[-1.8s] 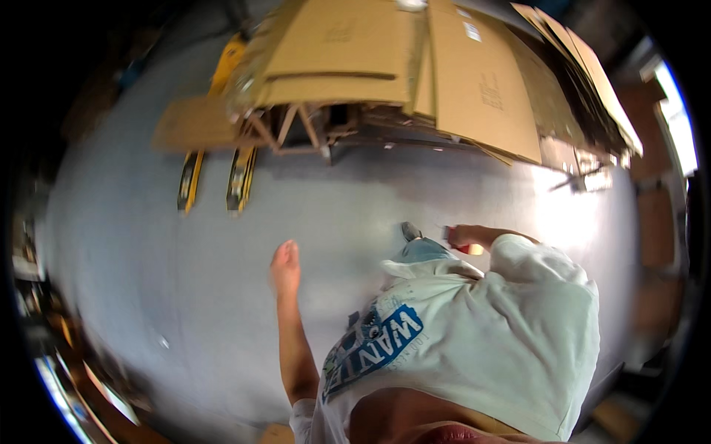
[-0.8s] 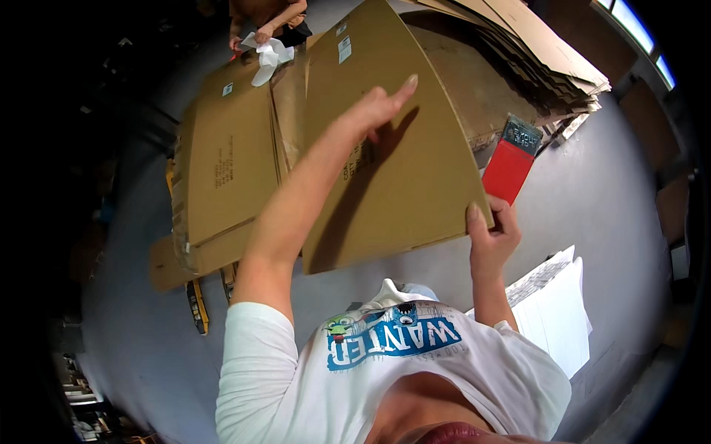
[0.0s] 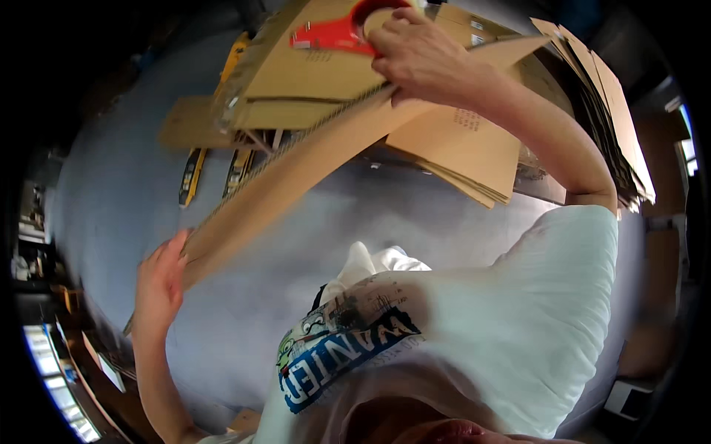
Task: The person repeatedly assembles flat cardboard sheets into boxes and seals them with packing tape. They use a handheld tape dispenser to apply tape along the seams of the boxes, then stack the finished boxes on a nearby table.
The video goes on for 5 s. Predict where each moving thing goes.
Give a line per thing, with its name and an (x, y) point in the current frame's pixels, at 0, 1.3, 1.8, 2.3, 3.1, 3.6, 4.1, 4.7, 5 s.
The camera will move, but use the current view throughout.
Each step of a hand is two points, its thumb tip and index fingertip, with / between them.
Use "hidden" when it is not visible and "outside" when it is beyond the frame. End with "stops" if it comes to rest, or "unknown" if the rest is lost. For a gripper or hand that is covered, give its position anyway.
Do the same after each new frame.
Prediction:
red tape dispenser: (347, 30) (262, 276) (255, 231) (279, 202) (281, 187) (290, 213) (286, 201) (242, 241) (258, 246)
long brown cardboard box: (322, 155) (266, 305) (255, 308) (264, 304) (268, 311) (288, 300) (290, 297) (276, 307) (282, 310)
left hand: (178, 261)/(184, 233) (259, 317)/(261, 326) (285, 358)/(285, 357) (285, 378)/(293, 378) (262, 381)/(258, 381) (297, 354)/(284, 364) (309, 352)/(305, 352) (294, 338)/(280, 343) (286, 339)/(273, 346)
right hand: (397, 96)/(389, 68) (276, 289)/(274, 280) (263, 248)/(268, 243) (291, 226)/(287, 213) (291, 203)/(296, 191) (290, 232)/(291, 222) (286, 213)/(282, 207) (252, 257)/(246, 255) (272, 253)/(265, 257)

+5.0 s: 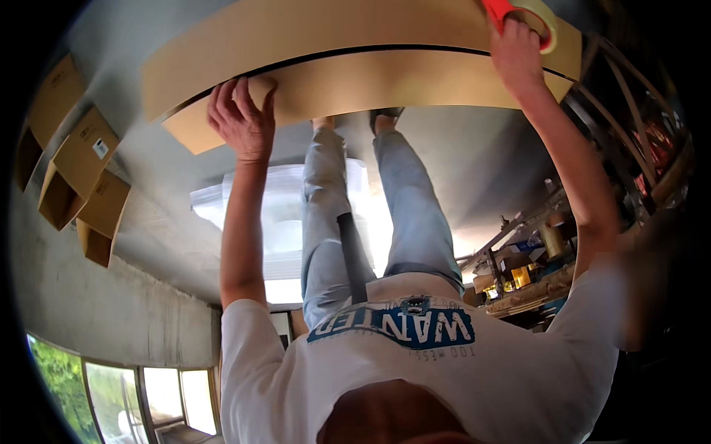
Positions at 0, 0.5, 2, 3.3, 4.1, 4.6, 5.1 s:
red tape dispenser: (519, 18) (503, 8) (394, 147) (222, 84) (478, 54) (567, 82) (562, 76)
long brown cardboard box: (355, 58) (364, 48) (354, 64) (327, 47) (362, 61) (421, 53) (464, 41)
left hand: (275, 89)/(237, 76) (314, 58)/(291, 27) (300, 53)/(287, 29) (170, 77)/(166, 86) (196, 61)/(153, 86) (391, 31)/outside (534, 72)/(548, 67)
right hand: (497, 41)/(487, 17) (490, 41)/(481, 5) (393, 173)/(404, 140) (248, 89)/(212, 74) (501, 75)/(477, 41) (578, 103)/(573, 72) (565, 87)/(562, 78)

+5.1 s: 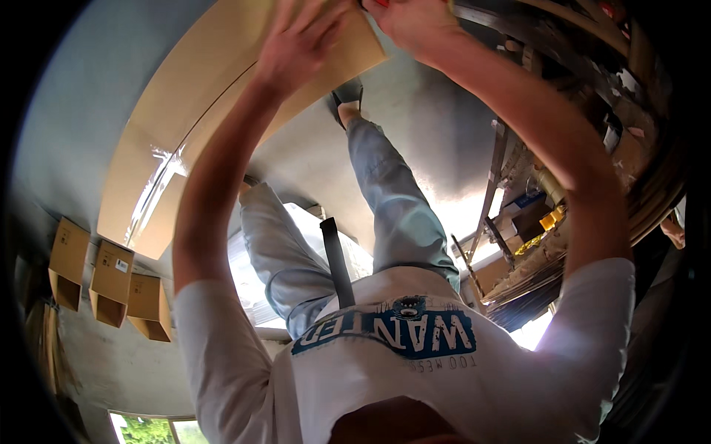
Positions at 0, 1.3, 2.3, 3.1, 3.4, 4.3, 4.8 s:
red tape dispenser: (380, 3) (434, 114) (369, 46) (370, 76) (359, 51) (184, 215) (60, 246)
long brown cardboard box: (211, 105) (193, 118) (226, 72) (225, 81) (221, 74) (195, 103) (195, 103)
left hand: (326, 39)/(338, 16) (290, 141)/(299, 143) outside (356, 16)/outside (345, 33)/(360, 24) (142, 214)/(173, 192) (149, 267)/(151, 260)
right hand: (393, 13)/(389, 4) (434, 145)/(452, 97) (376, 82)/(397, 37) (366, 102)/(380, 85) (359, 61)/(376, 72) (219, 217)/(155, 217) (66, 245)/(65, 244)

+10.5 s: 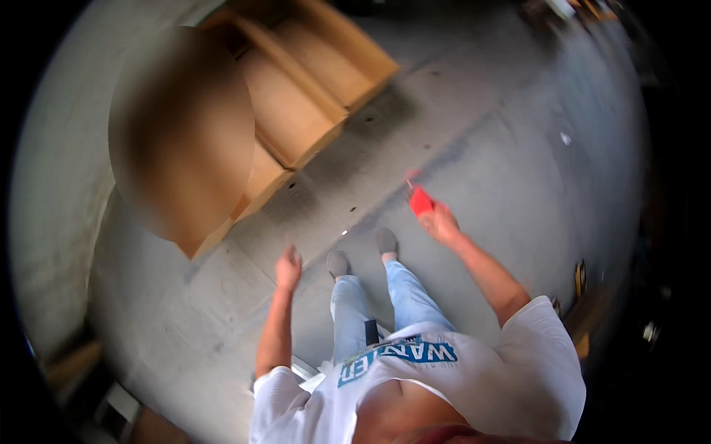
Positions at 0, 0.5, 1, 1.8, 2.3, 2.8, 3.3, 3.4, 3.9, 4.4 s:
red tape dispenser: (419, 198) (448, 385) (484, 411) outside outside outside outside outside outside outside
long brown cardboard box: hidden hidden (553, 420) (553, 420) (553, 420) (540, 432) (539, 426) (543, 428) (541, 430) (567, 436)
left hand: (299, 256)/(292, 245) (451, 269)/(443, 263) (529, 311)/(529, 308) (519, 434)/(524, 431) (511, 436)/(518, 431) (541, 425)/(537, 423) (546, 434)/(544, 434) outside/(539, 439) (524, 442)/(530, 442) (560, 442)/outside
right hand: (425, 220)/(424, 217) (451, 384)/(450, 383) (481, 411)/(484, 409) outside outside outside outside outside outside (514, 442)/(514, 442)

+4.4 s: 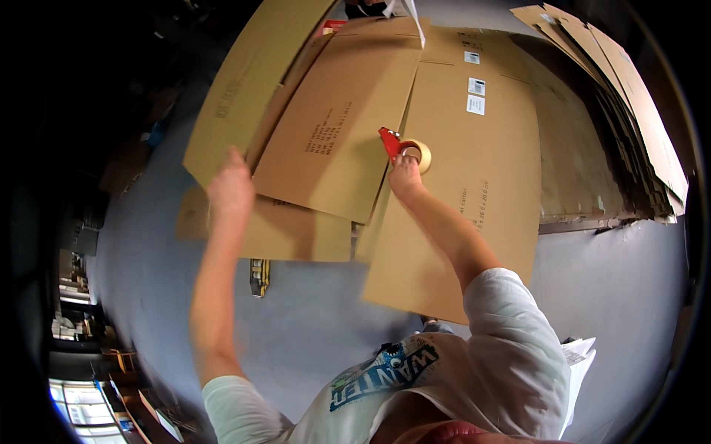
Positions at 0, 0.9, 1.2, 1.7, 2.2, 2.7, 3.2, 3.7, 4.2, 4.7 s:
red tape dispenser: (404, 150) (279, 319) (251, 379) (299, 390) (299, 387) (276, 340) (265, 340) (242, 320) (265, 310) (292, 319)
long brown cardboard box: (250, 83) (252, 315) (243, 364) (278, 390) (298, 354) (314, 383) (315, 379) (332, 389) (322, 392) (335, 382)
left hand: (237, 176)/(227, 148) outside/(266, 438) (301, 439)/(284, 430) outside (296, 395)/(306, 394) (295, 405)/(305, 411) (302, 408)/(304, 408) (346, 435)/(347, 435) outside (340, 438)/outside
right hand: (399, 175)/(400, 168) (250, 306)/(250, 298) (234, 379)/(234, 373) (284, 388)/(287, 386) (297, 388)/(303, 385) (283, 342)/(282, 336) (279, 344)/(275, 342) (255, 328)/(255, 317) (280, 323)/(273, 311) (305, 331)/(293, 324)

